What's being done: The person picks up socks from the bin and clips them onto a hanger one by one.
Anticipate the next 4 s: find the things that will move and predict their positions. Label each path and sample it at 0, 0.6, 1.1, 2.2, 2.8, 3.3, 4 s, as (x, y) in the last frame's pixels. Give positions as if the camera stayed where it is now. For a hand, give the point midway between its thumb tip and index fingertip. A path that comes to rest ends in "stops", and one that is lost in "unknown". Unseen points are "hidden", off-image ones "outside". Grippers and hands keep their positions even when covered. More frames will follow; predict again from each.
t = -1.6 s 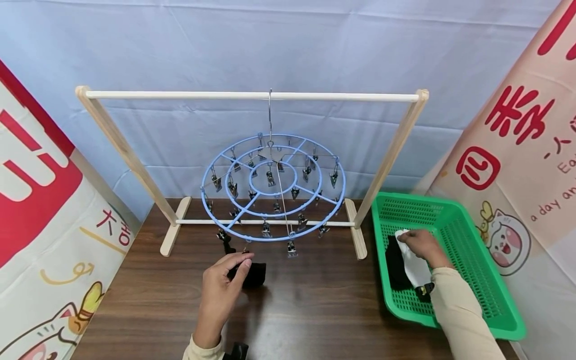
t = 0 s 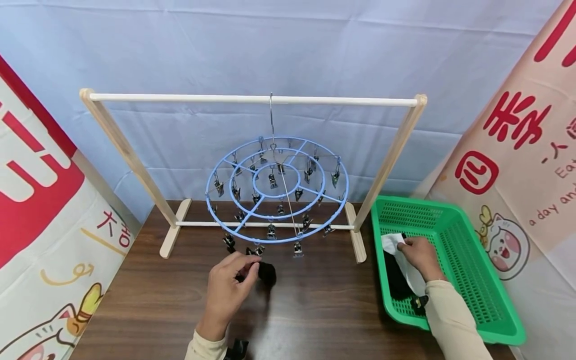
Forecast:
white sock: (406, 264) (406, 261) (408, 267) (409, 267) (406, 263) (407, 260) (396, 255)
left hand: (266, 262) (292, 261) (303, 254) (311, 260) (309, 266) (305, 269) (288, 265)
right hand: (410, 248) (409, 241) (402, 247) (401, 248) (404, 245) (409, 240) (398, 231)

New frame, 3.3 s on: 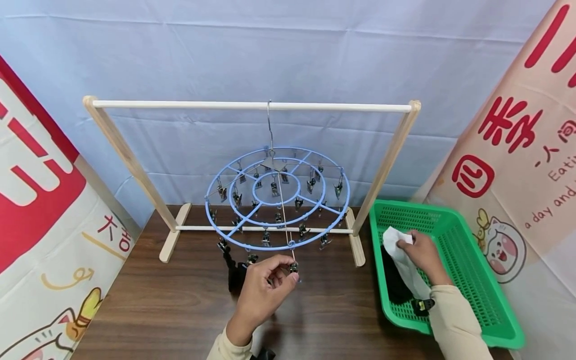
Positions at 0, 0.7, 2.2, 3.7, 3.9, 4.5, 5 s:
white sock: (403, 262) (394, 258) (360, 282) (310, 295) (308, 295) (298, 293) (294, 293)
left hand: (303, 271) (286, 267) (293, 265) (283, 263) stops
right hand: (407, 243) (396, 234) (358, 258) (310, 290) (307, 288) (297, 286) (293, 287)

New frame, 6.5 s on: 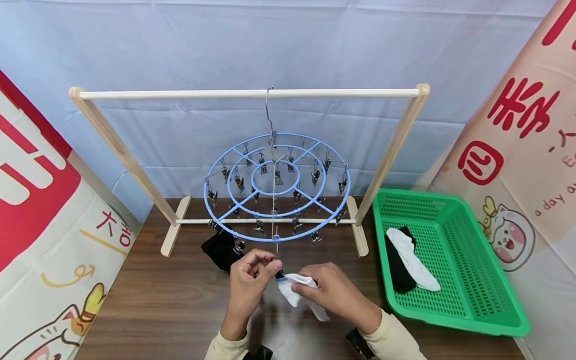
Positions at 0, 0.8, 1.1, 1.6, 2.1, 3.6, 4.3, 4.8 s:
white sock: (296, 293) (289, 291) (269, 281) (265, 278) stops
white sock: (412, 260) (412, 260) (412, 260) (412, 260) hidden (393, 235) (398, 259) (399, 260)
left hand: (284, 262) (277, 260) (274, 259) (271, 261) (305, 267) (320, 234) (328, 241) (328, 245)
right hand: (303, 288) (302, 290) (314, 280) (346, 254) (374, 231) (405, 236) (405, 251) (403, 251)

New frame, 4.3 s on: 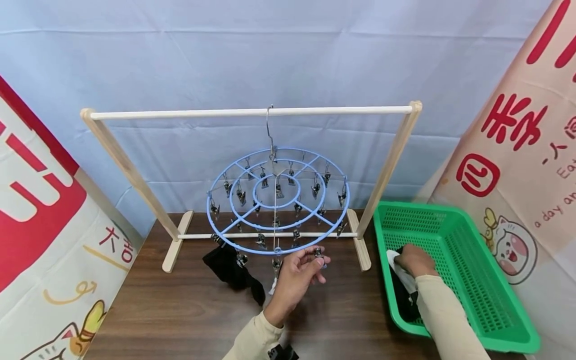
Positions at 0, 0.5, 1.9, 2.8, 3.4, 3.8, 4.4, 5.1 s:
white sock: (400, 271) (401, 272) (402, 267) (376, 280) (337, 296) (333, 297) (320, 291) (321, 300)
left hand: (330, 253) (329, 257) (321, 257) stops
right hand: (407, 263) (405, 262) (408, 251) (373, 262) (339, 278) (333, 282) (327, 280) (327, 283)

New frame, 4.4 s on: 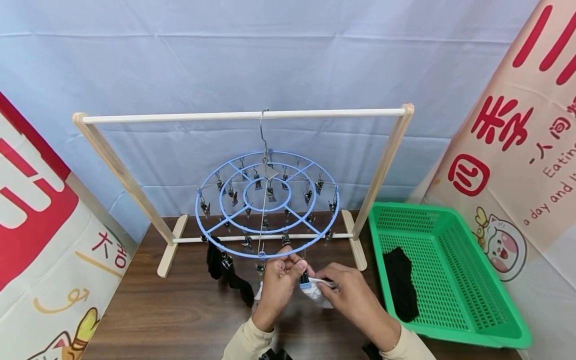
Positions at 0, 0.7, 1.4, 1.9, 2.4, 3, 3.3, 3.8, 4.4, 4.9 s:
white sock: (315, 293) (315, 302) (313, 305) (299, 304) (296, 321) (281, 314) (274, 297) (266, 290) (271, 285) (265, 272)
left hand: (312, 262) (313, 263) (312, 264) (314, 267) (308, 273) (282, 278) (274, 275) (270, 268) (269, 276) (269, 276)
right hand: (321, 282) (322, 285) (322, 287) (324, 295) (329, 296) (340, 285) (358, 275) (384, 260) (391, 260) (392, 259)

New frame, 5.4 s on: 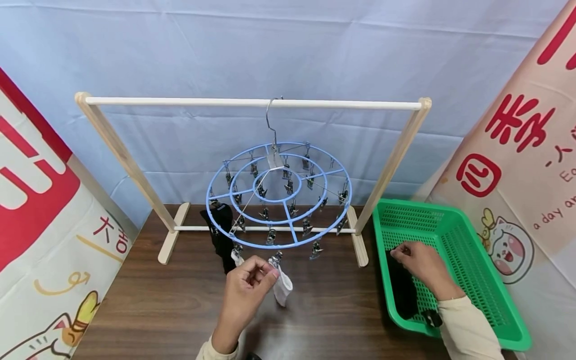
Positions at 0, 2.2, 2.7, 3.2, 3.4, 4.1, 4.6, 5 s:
left hand: (283, 272) (316, 256) (320, 258) (322, 259) stops

